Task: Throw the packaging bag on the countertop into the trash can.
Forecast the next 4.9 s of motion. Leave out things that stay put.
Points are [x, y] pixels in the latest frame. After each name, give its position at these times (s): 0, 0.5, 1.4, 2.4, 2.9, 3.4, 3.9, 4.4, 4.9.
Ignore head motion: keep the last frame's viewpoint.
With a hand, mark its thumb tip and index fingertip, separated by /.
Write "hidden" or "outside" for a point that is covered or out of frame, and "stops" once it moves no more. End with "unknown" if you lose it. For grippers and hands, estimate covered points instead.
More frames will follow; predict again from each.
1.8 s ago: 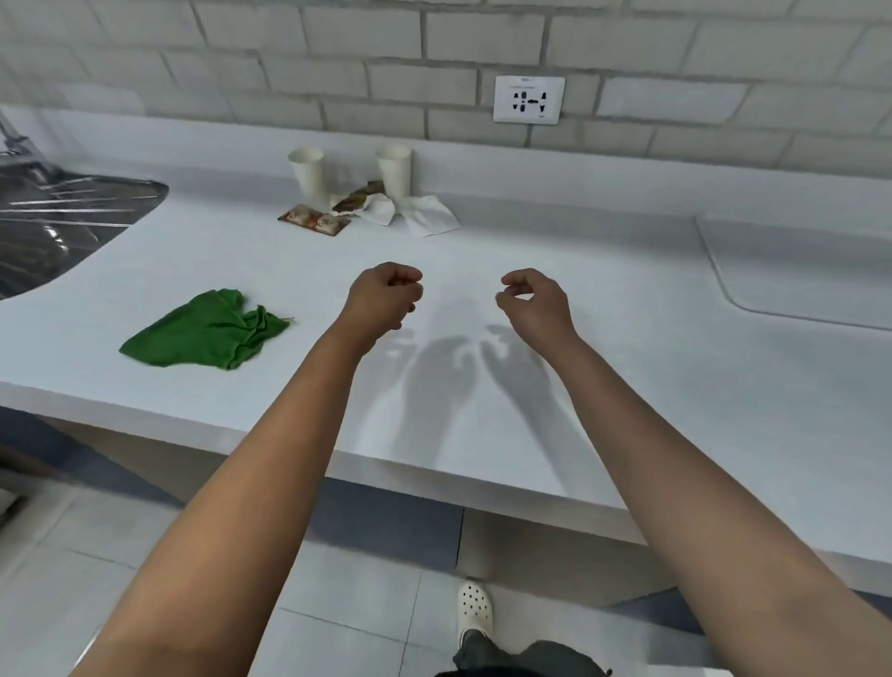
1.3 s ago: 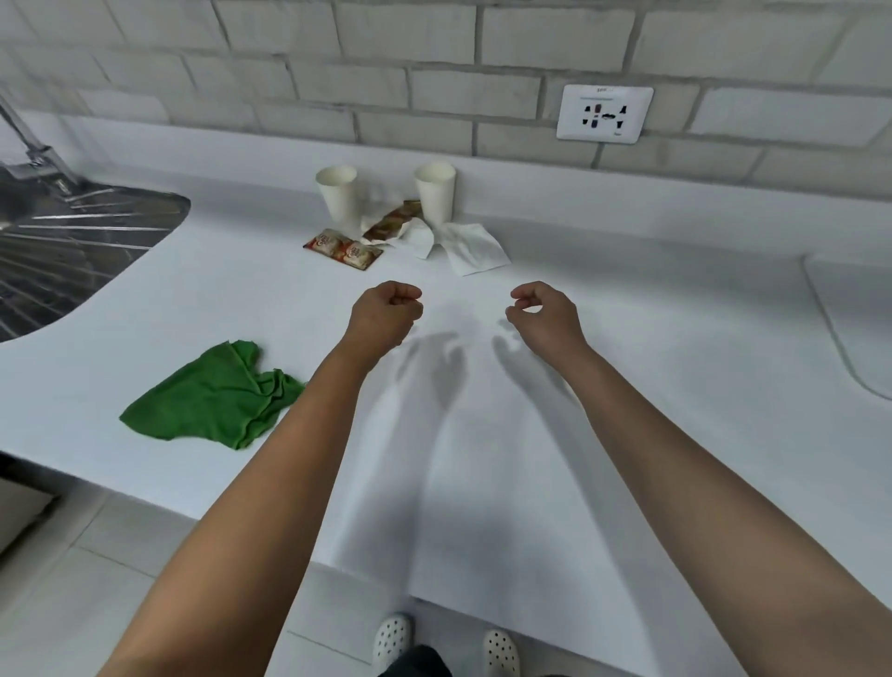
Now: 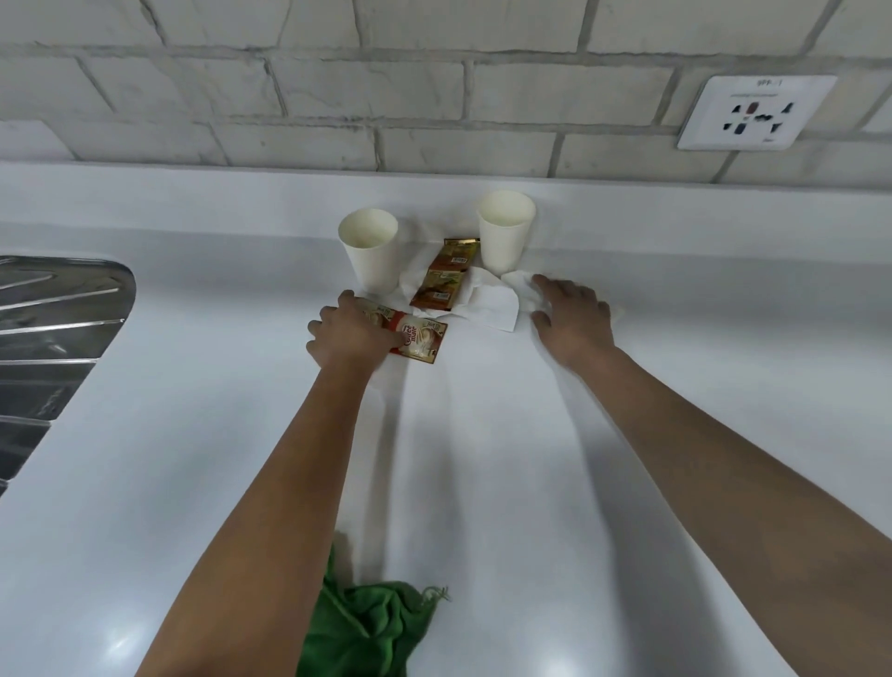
red and cream sachet: [401, 332] [400, 356] [659, 433] outside outside outside outside outside outside
white paper tissue: [530, 290] [561, 328] [870, 492] outside outside outside outside outside hidden
left hand: [403, 332]/[347, 293] [394, 346]/[365, 321] [695, 463]/[703, 455] outside outside outside outside outside outside
right hand: [538, 312]/[538, 279] [591, 325]/[581, 318] outside/[854, 472] outside outside outside outside outside outside

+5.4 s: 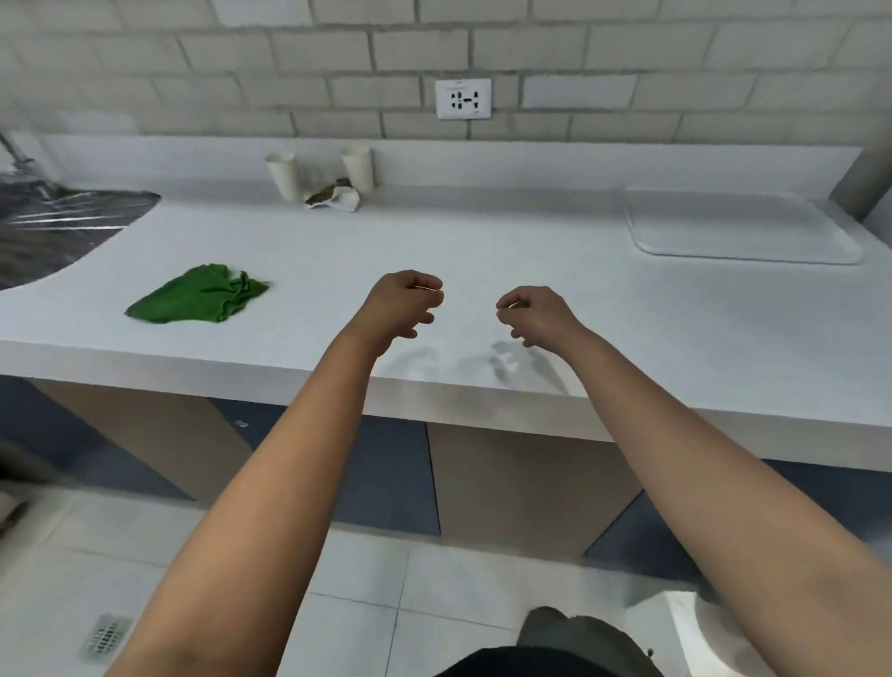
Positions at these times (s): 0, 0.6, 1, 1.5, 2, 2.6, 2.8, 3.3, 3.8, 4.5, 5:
brown and gold sachet: [325, 193] [325, 193] [325, 193] [325, 193] [327, 188] [308, 187] [307, 184] [342, 198] [474, 275] [676, 272] outside
white paper tissue: [341, 200] [341, 200] [341, 200] [341, 200] [340, 198] [336, 196] [341, 191] [388, 215] [534, 311] [729, 352] outside
left hand: [438, 292]/[444, 284] [334, 217]/[337, 211] [308, 194]/[311, 191] [309, 168]/[312, 174] [327, 193]/[318, 188] [306, 199]/[313, 191] [307, 197]/[314, 186] [345, 213]/[357, 201] [469, 288]/[485, 275] [666, 294]/[688, 280] [876, 474]/outside
right hand: [503, 314]/[497, 310] [398, 229]/[395, 228] [370, 205]/[368, 205] [352, 187]/[358, 182] [329, 203]/[338, 191] [354, 205]/[348, 192] [369, 201]/[355, 187] [426, 224]/[410, 211] [579, 326]/[566, 309] [795, 386]/[774, 359] outside

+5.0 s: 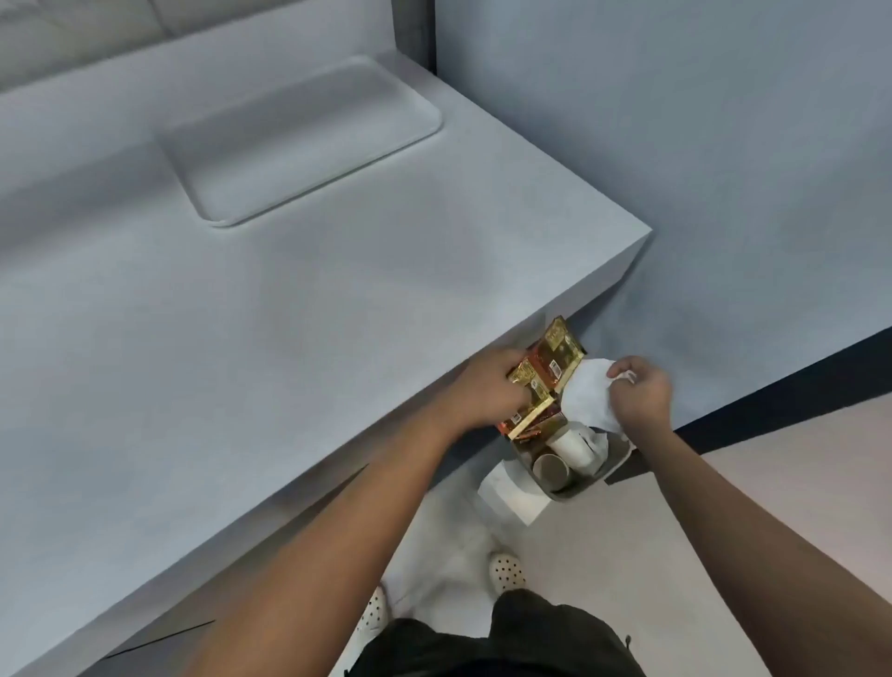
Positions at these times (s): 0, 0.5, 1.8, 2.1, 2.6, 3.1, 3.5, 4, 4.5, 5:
brown and gold sachet: [541, 377] [567, 402] [617, 421] hidden hidden hidden hidden hidden hidden hidden
white paper tissue: [591, 394] [596, 428] [557, 448] stops
left hand: [524, 393]/[539, 370] [562, 420]/[558, 405] [540, 277]/[545, 262] [229, 300]/[240, 278] outside outside outside outside outside outside
right hand: [629, 392]/[607, 379] [619, 438]/[611, 423] [578, 254]/[566, 239] [311, 253]/[293, 236] outside outside outside outside outside outside

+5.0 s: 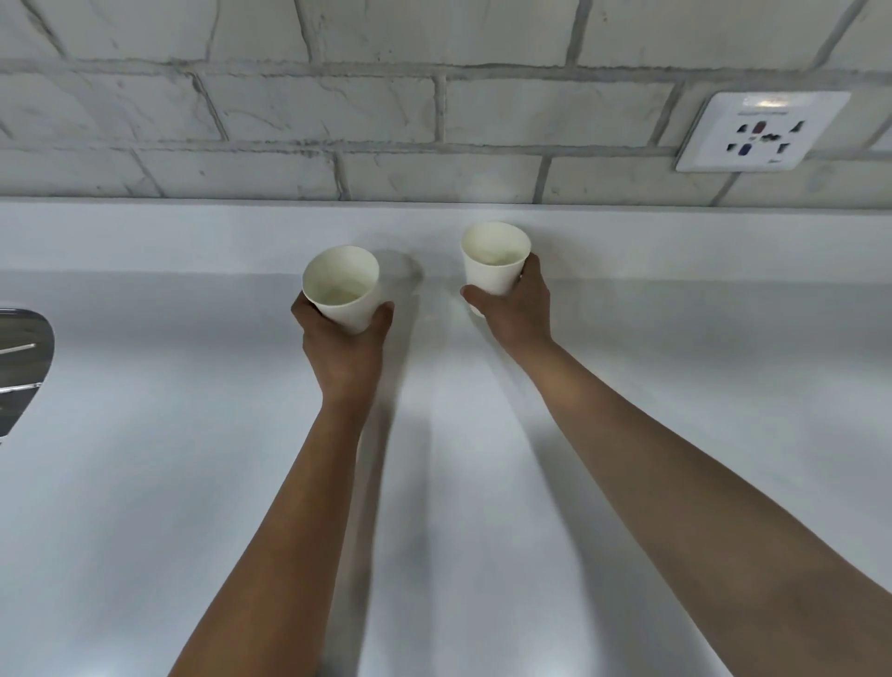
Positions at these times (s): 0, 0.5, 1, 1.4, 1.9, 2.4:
white paper cup: [344, 288] [522, 342] outside outside outside outside
white paper cup: [495, 261] [673, 355] outside outside outside outside
left hand: [389, 303]/[320, 287] [585, 389]/[503, 345] outside unknown
right hand: [463, 291]/[505, 253] [644, 388]/[703, 339] outside unknown

